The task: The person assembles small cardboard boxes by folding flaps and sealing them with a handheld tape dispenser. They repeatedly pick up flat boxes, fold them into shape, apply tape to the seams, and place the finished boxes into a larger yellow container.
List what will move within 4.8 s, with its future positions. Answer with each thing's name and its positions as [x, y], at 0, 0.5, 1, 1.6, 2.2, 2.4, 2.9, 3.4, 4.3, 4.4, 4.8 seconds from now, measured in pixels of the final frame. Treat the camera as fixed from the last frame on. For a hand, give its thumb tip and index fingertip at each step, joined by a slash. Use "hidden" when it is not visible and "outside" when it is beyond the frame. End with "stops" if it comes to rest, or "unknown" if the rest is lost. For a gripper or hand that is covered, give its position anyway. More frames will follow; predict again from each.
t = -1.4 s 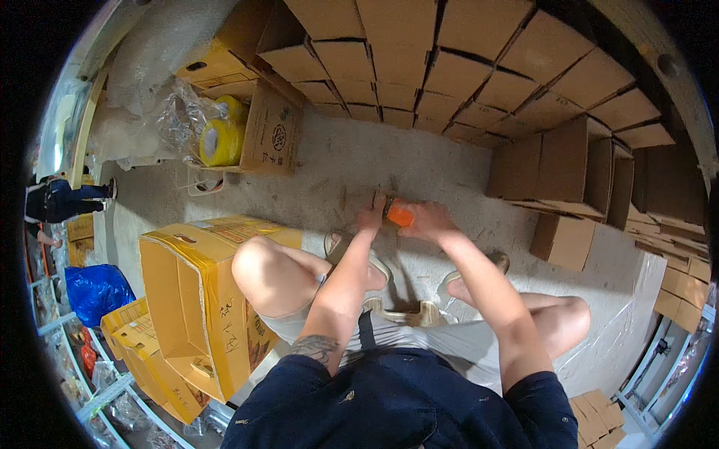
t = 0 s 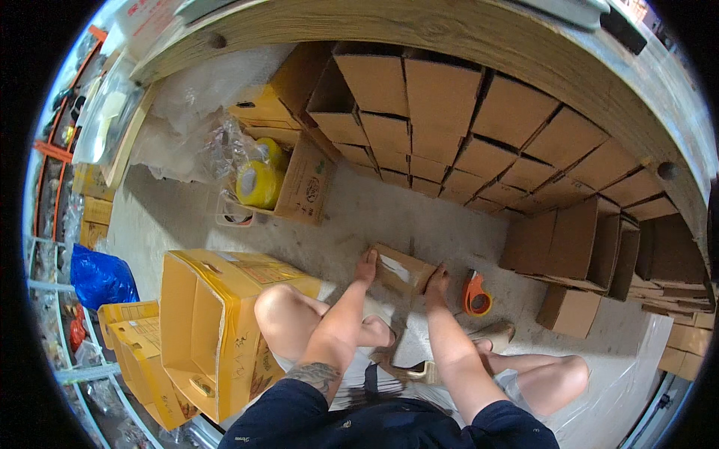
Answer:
small taped cardboard box: [401, 271] [310, 160] [342, 69] [310, 92] [312, 85] stops
large open yellow carton: [219, 328] [219, 328] [219, 328] [219, 328] [240, 345] [240, 349] [234, 350] [236, 354] [207, 357] stops
stack of flat cardboard boxes: hidden [231, 364] [231, 364] [231, 364] [231, 364] [252, 375] [257, 347] [230, 352] [410, 308] [431, 277] [426, 272]
left hand: [376, 250]/[369, 251] [375, 261]/[378, 254] [381, 291]/[388, 282] [221, 354]/[220, 349] [238, 373]/[242, 370] [227, 357]/[225, 359] [260, 345]/[243, 346] [218, 376]/[199, 368] [357, 324]/[333, 266] [358, 317]/[328, 260] [212, 329]/[213, 322]
right hand: [443, 264]/[441, 270] [349, 203]/[331, 174] [339, 56]/[322, 37] [305, 102]/[281, 68] [280, 364]/[275, 356] [284, 365]/[279, 359] [282, 372]/[286, 366] [264, 371]/[275, 364] [484, 326]/[478, 285] [480, 310]/[474, 288] [449, 288]/[448, 284]

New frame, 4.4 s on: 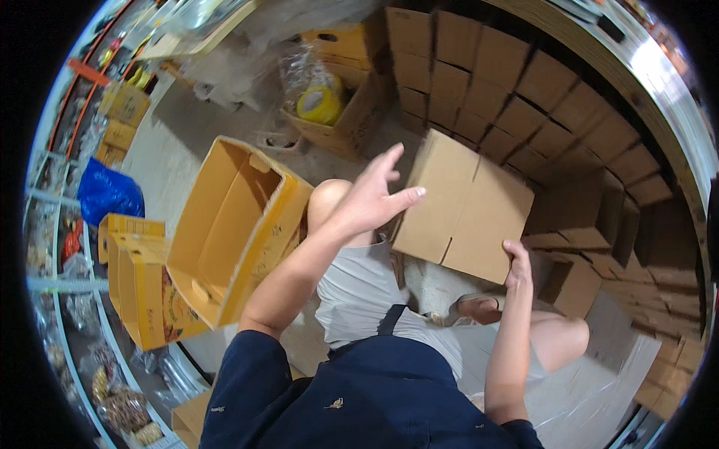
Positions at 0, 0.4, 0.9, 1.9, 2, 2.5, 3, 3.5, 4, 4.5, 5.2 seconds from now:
large open yellow carton: [234, 230] [234, 230] [234, 230] [238, 244] [237, 244] [236, 243] [251, 241] stops
stack of flat cardboard boxes: [464, 208] [446, 227] hidden hidden hidden [441, 249] [441, 249] [441, 249] [441, 249] hidden hidden
stack of flat cardboard boxes: [277, 223] [277, 223] [277, 223] [286, 214] [300, 198] [282, 232] [140, 197] [460, 216] [449, 230] [453, 218] [453, 218]
left hand: [419, 192]/[399, 146] [239, 222]/[241, 218] [315, 266]/[312, 262] [312, 198]/[296, 213] [320, 188]/[293, 205] [280, 234]/[266, 235] [126, 296]/[104, 274] [432, 193]/[427, 159] [430, 196]/[418, 187] [422, 207]/[405, 196] [432, 218]/[426, 212]
right hand: [504, 242]/[498, 228] [465, 245]/[464, 244] [334, 196]/[331, 155] [332, 202]/[324, 178] [328, 201]/[320, 177] [315, 194]/[316, 172] [312, 206]/[331, 144] [486, 242]/[496, 232] [466, 255]/[476, 249] [470, 245]/[483, 240] [457, 227]/[467, 222]

